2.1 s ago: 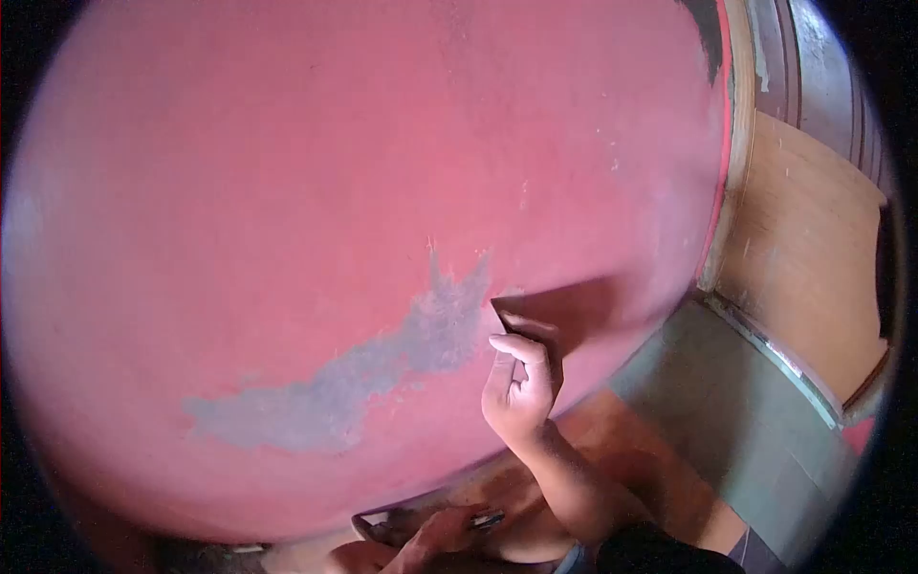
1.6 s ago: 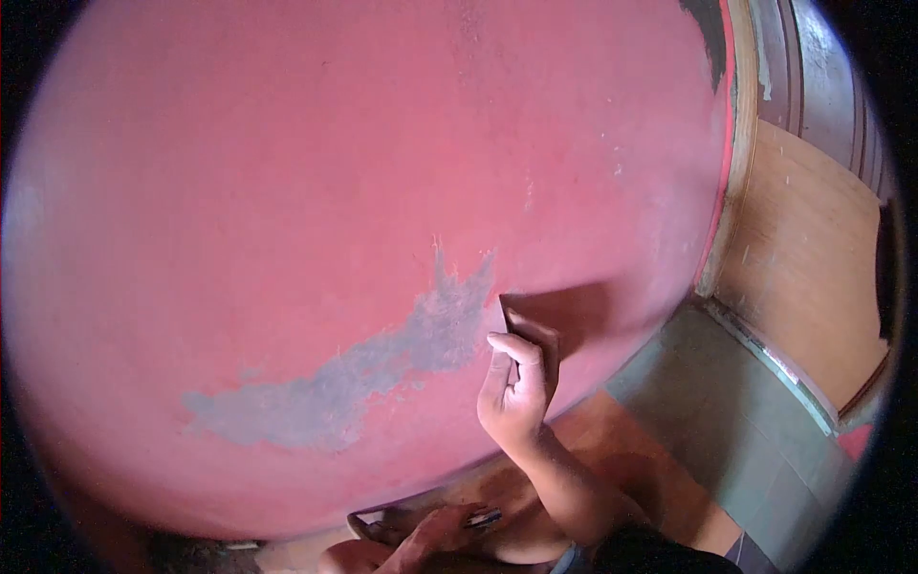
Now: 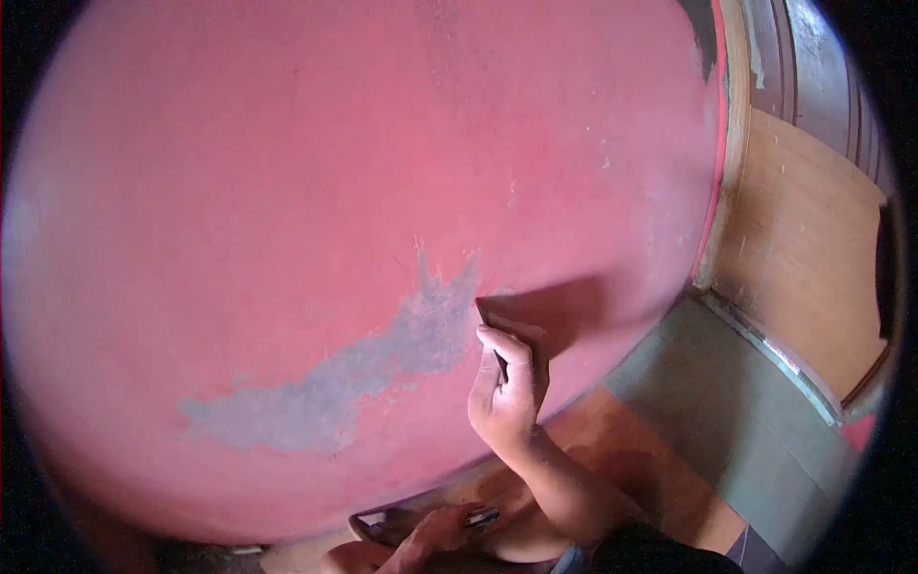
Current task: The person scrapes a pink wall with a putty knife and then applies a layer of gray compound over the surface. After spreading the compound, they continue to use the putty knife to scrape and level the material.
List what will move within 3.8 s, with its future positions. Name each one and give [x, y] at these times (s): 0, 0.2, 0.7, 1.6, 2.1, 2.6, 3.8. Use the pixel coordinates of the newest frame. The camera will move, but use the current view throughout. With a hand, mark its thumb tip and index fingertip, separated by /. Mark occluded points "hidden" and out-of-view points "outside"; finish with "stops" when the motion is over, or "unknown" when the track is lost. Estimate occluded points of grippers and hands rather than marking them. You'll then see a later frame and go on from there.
metal putty knife with pale handle: [485, 321] [482, 322] [545, 260] [555, 291] [541, 306] [551, 301] [555, 301]
right hand: [483, 347]/[479, 329] [480, 345]/[481, 331] [503, 249]/[533, 260] [516, 277]/[540, 286] [511, 285]/[535, 300] [524, 280]/[544, 291] [530, 279]/[548, 291]

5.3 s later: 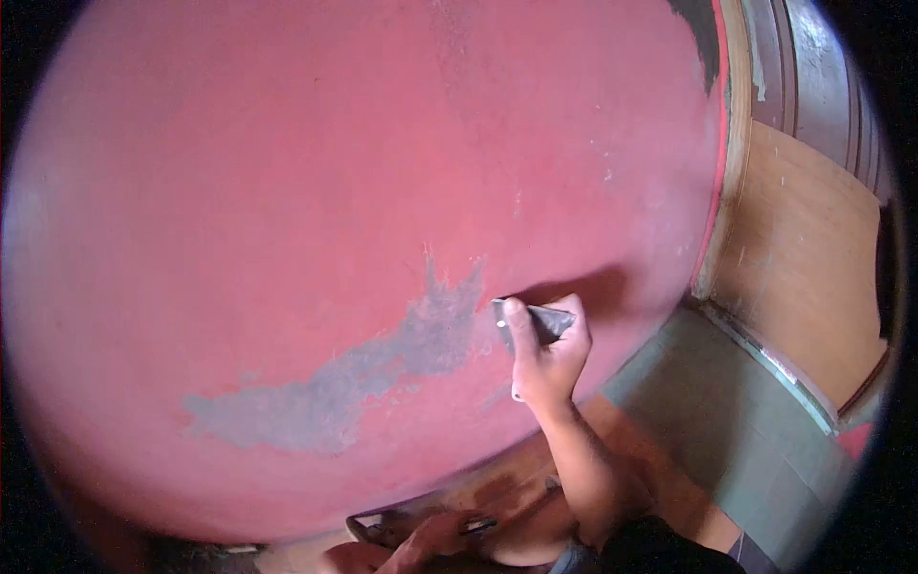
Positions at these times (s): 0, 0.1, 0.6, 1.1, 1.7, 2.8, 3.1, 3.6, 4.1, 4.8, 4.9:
metal putty knife with pale handle: [536, 324] [522, 330] [523, 332] [543, 319] [505, 341] [520, 332] [516, 336] [529, 325] [519, 335] [508, 342] [518, 337]
right hand: [506, 305]/[526, 317] [493, 315]/[516, 323] [490, 314]/[510, 322] [518, 296]/[535, 312] [473, 326]/[501, 334] [495, 313]/[513, 322] [486, 319]/[507, 328] [502, 305]/[526, 321] [491, 317]/[515, 328] [480, 325]/[507, 336] [491, 315]/[516, 329]

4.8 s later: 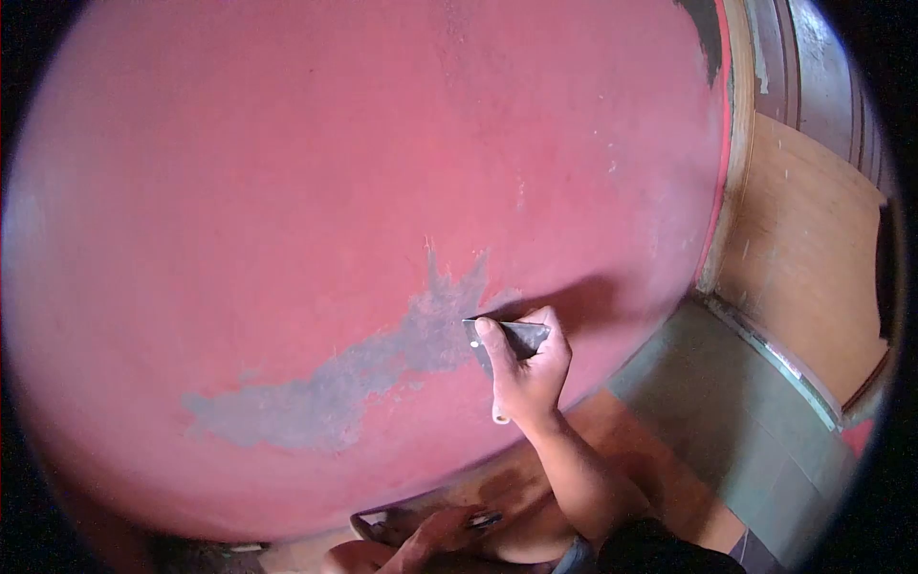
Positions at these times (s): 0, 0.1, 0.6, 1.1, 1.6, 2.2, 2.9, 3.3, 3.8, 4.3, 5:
metal putty knife with pale handle: [511, 340] [521, 335] [536, 326] [507, 340] [527, 330] [469, 357] [520, 324] [525, 322] [506, 336] [519, 326] [510, 332]
right hand: [481, 322]/[510, 333] [492, 313]/[519, 327] [509, 307]/[534, 324] [477, 329]/[507, 334] [506, 317]/[527, 322] [444, 355]/[463, 348] [499, 312]/[522, 326] [503, 309]/[520, 309] [478, 326]/[502, 319] [497, 316]/[519, 312] [485, 322]/[509, 319]

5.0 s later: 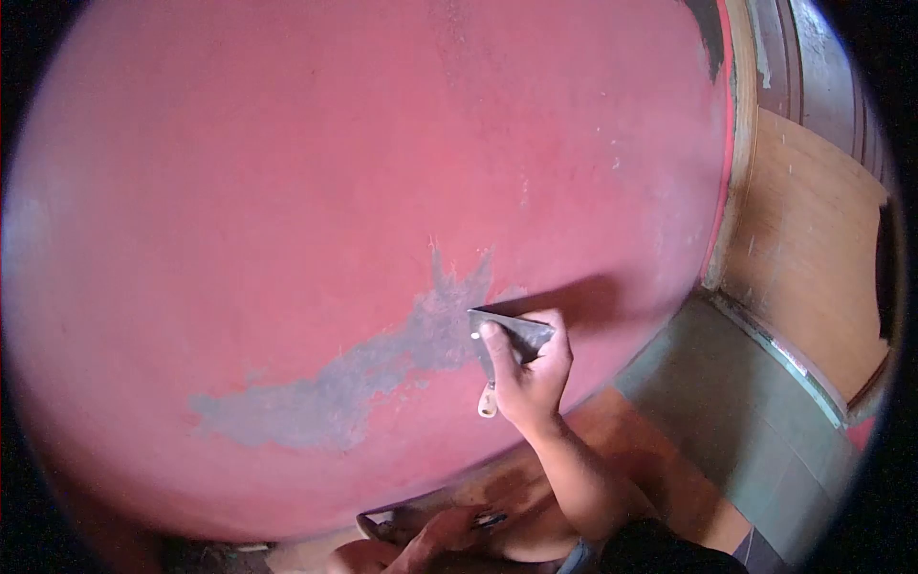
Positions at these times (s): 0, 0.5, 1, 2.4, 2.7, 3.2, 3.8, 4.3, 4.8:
metal putty knife with pale handle: [514, 337] [523, 329] [499, 346] [529, 324] [531, 323] [522, 334] [462, 339] [488, 328] [501, 323]
right hand: [487, 327]/[512, 324] [496, 322]/[518, 322] [475, 337]/[496, 334] [508, 312]/[527, 319] [511, 309]/[532, 321] [500, 325]/[518, 324] [468, 356]/[465, 351] [478, 347]/[475, 338] [497, 334]/[495, 335]

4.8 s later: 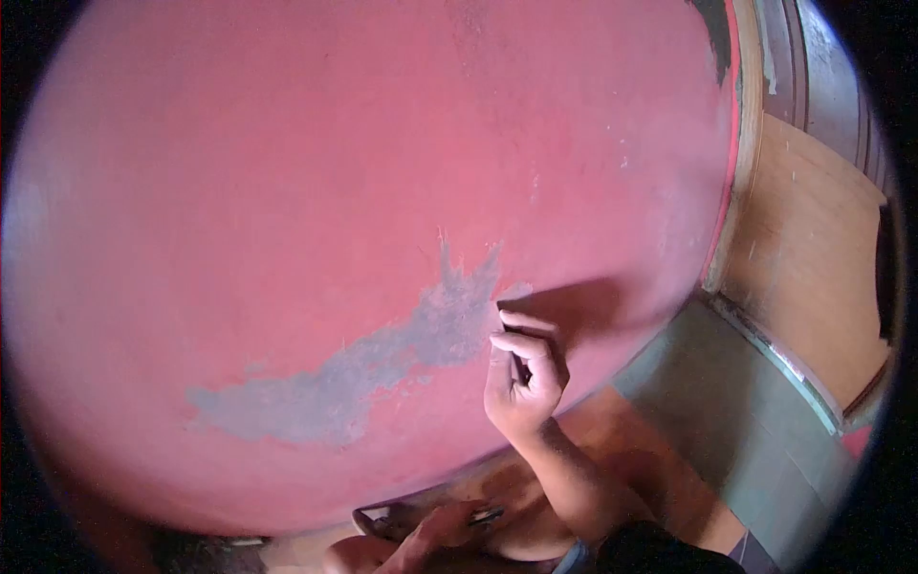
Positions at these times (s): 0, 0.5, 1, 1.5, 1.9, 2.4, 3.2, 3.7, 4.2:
metal putty knife with pale handle: [503, 324] [488, 339] [494, 341] [490, 339] [491, 339] [512, 335] [497, 338] stops

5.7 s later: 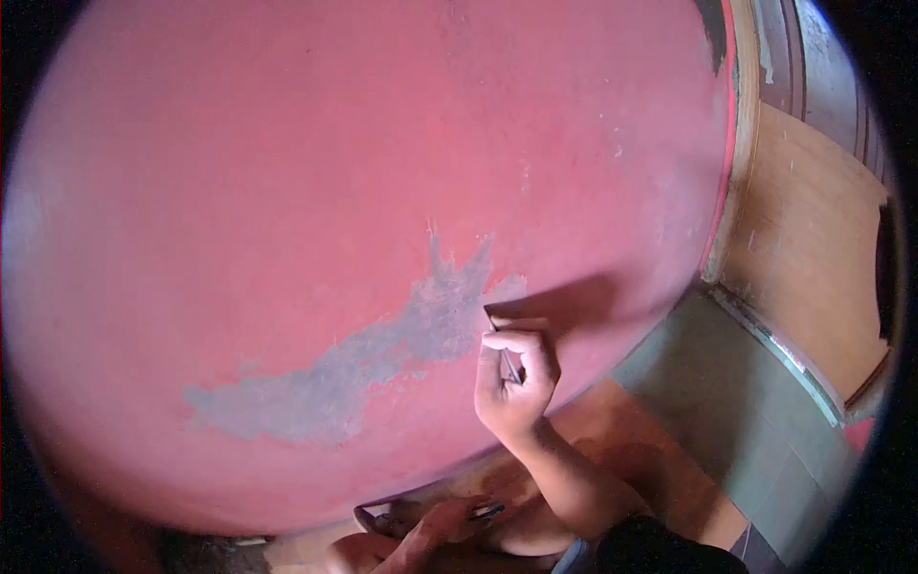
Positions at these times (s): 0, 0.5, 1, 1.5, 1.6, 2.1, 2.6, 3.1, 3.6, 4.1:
metal putty knife with pale handle: [496, 329] [499, 348] [545, 340] [521, 324] [522, 327] [551, 264] [535, 316] [510, 333] [521, 325] [534, 310]
right hand: [492, 336]/[492, 339] [480, 339]/[485, 338] [519, 325]/[540, 315] [503, 319]/[510, 301] [501, 320]/[507, 301] [517, 248]/[521, 227] [513, 299]/[516, 292] [501, 315]/[496, 310] [508, 307]/[506, 300] [518, 297]/[522, 286]

